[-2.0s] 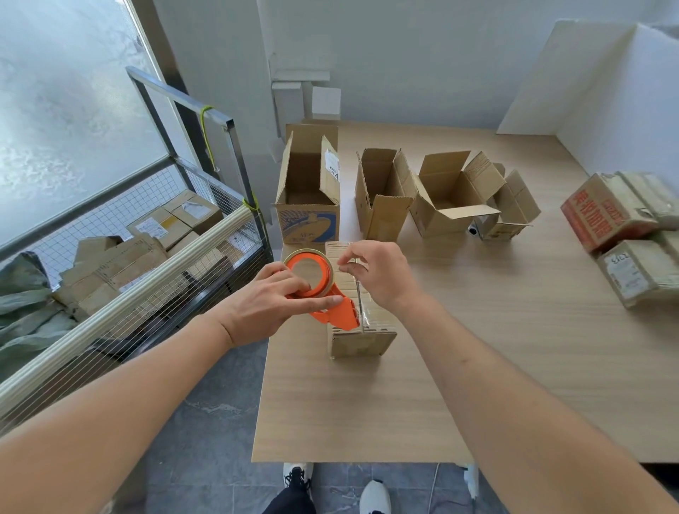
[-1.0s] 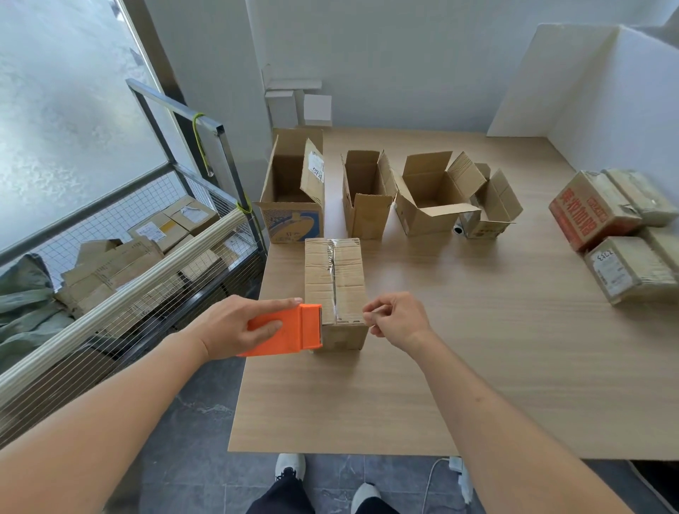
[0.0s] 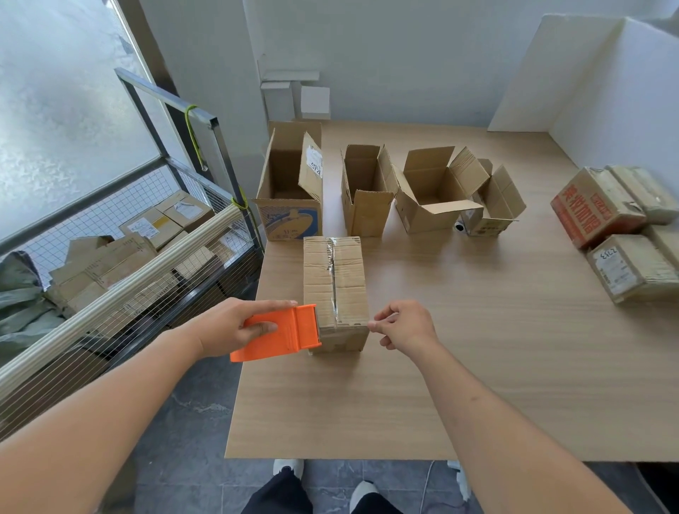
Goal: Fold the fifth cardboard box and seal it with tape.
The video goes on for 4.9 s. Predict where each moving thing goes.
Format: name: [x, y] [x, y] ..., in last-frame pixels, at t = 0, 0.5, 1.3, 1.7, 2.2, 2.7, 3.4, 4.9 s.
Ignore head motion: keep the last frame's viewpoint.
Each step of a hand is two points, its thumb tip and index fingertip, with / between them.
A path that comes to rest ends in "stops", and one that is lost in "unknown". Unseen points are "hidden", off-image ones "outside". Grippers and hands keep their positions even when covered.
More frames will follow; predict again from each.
orange tape dispenser: [277, 332] [279, 329] [287, 332] [254, 327] [249, 321] [246, 324] [264, 330] [247, 307]
left hand: [276, 326]/[295, 301] [278, 320]/[298, 298] [284, 323]/[301, 299] [252, 320]/[270, 297] [253, 315]/[274, 294] [249, 316]/[268, 295] [271, 314]/[285, 298] [250, 299]/[265, 278]
right hand: [369, 328]/[379, 326] [364, 328]/[381, 318] [350, 325]/[336, 306] [353, 318]/[337, 298] [351, 321]/[338, 299] [345, 323]/[337, 299] [299, 320]/[335, 298] [314, 337]/[337, 279]

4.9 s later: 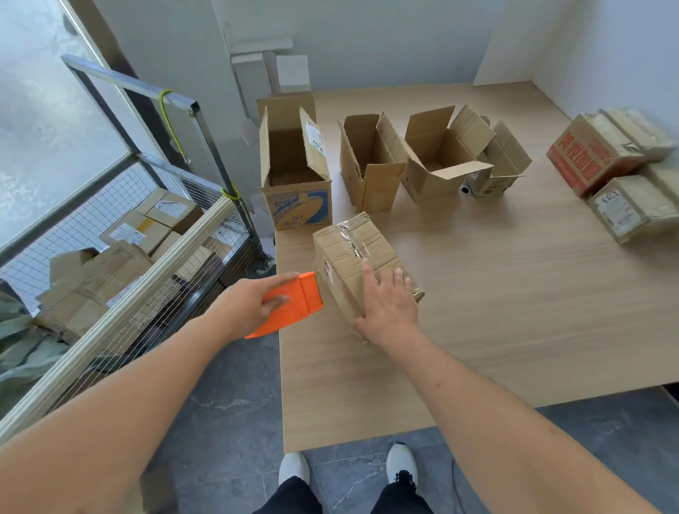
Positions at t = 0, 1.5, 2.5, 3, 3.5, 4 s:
orange tape dispenser: [284, 303] [290, 282] [321, 305] [312, 308] [327, 329] [304, 322]
left hand: [286, 294]/[297, 270] [269, 307]/[305, 288] [290, 315]/[320, 302] [295, 314]/[311, 287] [312, 328]/[334, 299] [302, 322]/[318, 285]
right hand: [355, 322]/[369, 260] [396, 307]/[364, 300] [338, 269]/[337, 275] [351, 274]/[361, 278] [368, 309]/[381, 308] [413, 307]/[418, 308]

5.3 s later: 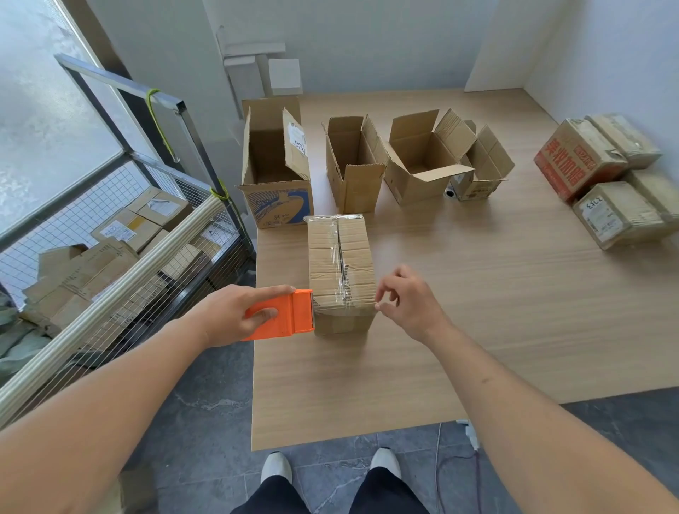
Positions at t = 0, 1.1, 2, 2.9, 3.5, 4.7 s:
orange tape dispenser: [277, 315] [255, 329] [290, 319] [280, 301] [295, 314] [303, 321]
ribbed brown cardboard box: [342, 271] [342, 266] [359, 267] [357, 269] [359, 269] [373, 270]
left hand: [275, 310]/[293, 283] [256, 322]/[271, 297] [308, 301]/[308, 292] [290, 312]/[291, 280] [308, 332]/[310, 294] [360, 320]/[366, 298]
right hand: [379, 309]/[379, 302] [345, 303]/[346, 311] [315, 301]/[335, 294] [314, 302]/[332, 300] [330, 328]/[352, 309] [416, 308]/[412, 282]

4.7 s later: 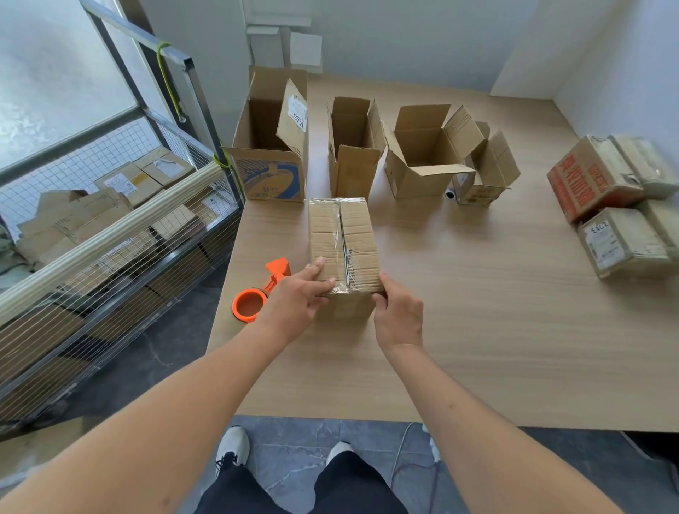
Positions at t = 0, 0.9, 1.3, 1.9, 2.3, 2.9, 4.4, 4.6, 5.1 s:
ribbed brown cardboard box: [345, 254] [371, 261] [374, 269] [381, 272] [359, 271] [360, 257] stops
left hand: [319, 301]/[330, 280] [336, 325]/[354, 290] [317, 290]/[346, 257] [345, 301]/[351, 280] [332, 324]/[341, 292] [345, 302]/[353, 270] [327, 303]/[347, 276] [329, 301]/[349, 277] [310, 288]/[339, 256]
right hand: [379, 299]/[381, 272] [356, 290]/[387, 270] [366, 324]/[386, 269] [383, 306]/[386, 270] [381, 292]/[362, 264] [378, 316]/[376, 295] [368, 284]/[395, 255] [352, 297]/[362, 261] [331, 286]/[365, 275]

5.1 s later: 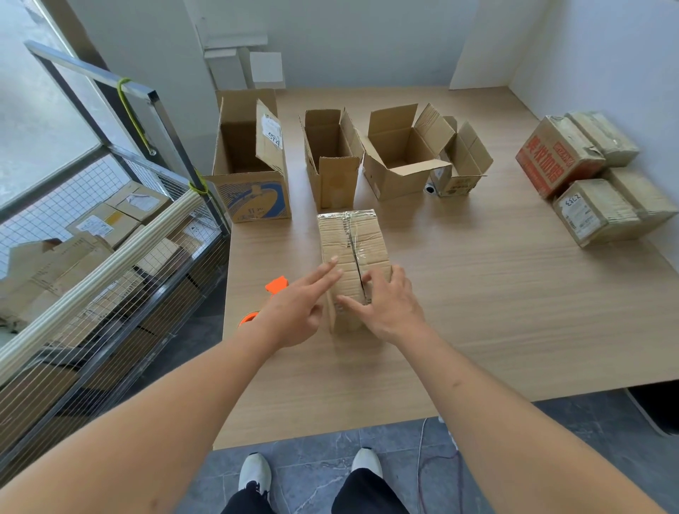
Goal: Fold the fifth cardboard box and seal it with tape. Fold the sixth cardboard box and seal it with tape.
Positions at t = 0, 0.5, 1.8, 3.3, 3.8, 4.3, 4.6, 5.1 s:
ribbed brown cardboard box: [354, 265] [353, 267] outside outside outside outside outside outside
left hand: [315, 303]/[339, 267] [304, 292]/[306, 264] [676, 320]/[662, 278] outside outside/[665, 254] outside outside outside
right hand: [337, 298]/[367, 281] [325, 299]/[351, 256] outside outside outside outside outside outside

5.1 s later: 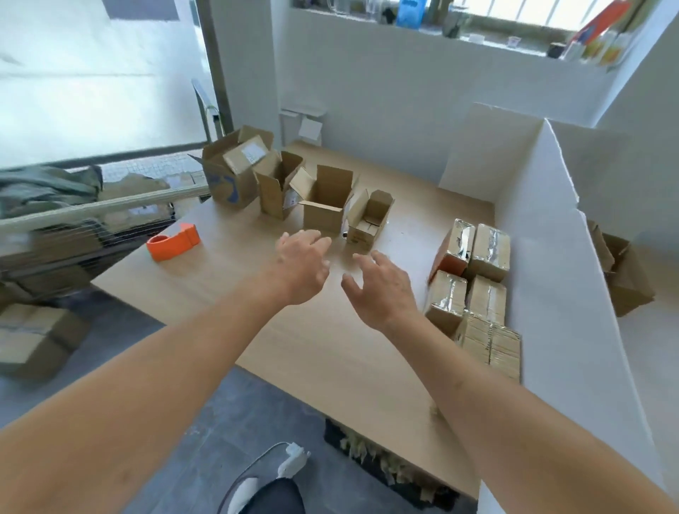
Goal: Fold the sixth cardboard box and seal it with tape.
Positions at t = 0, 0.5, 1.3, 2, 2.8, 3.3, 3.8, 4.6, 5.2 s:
cardboard box with blue print and white label: [236, 166] [236, 166] [236, 166] [234, 164] [207, 193] [217, 208] stops
left hand: [327, 259]/[326, 239] [175, 185]/[178, 169] [176, 161]/[181, 151] [186, 159]/[196, 157] [158, 157]/[167, 160] [175, 167]/[187, 156] [176, 168]/[176, 161] [185, 176]/[196, 162] [194, 177]/[202, 169]
right hand: [346, 273]/[357, 254] [191, 193]/[210, 193] [190, 162]/[202, 162] [197, 165]/[196, 165] [154, 168]/[158, 166] [198, 174]/[215, 175] [195, 194]/[216, 154] [215, 194]/[238, 187] [179, 194]/[205, 185]

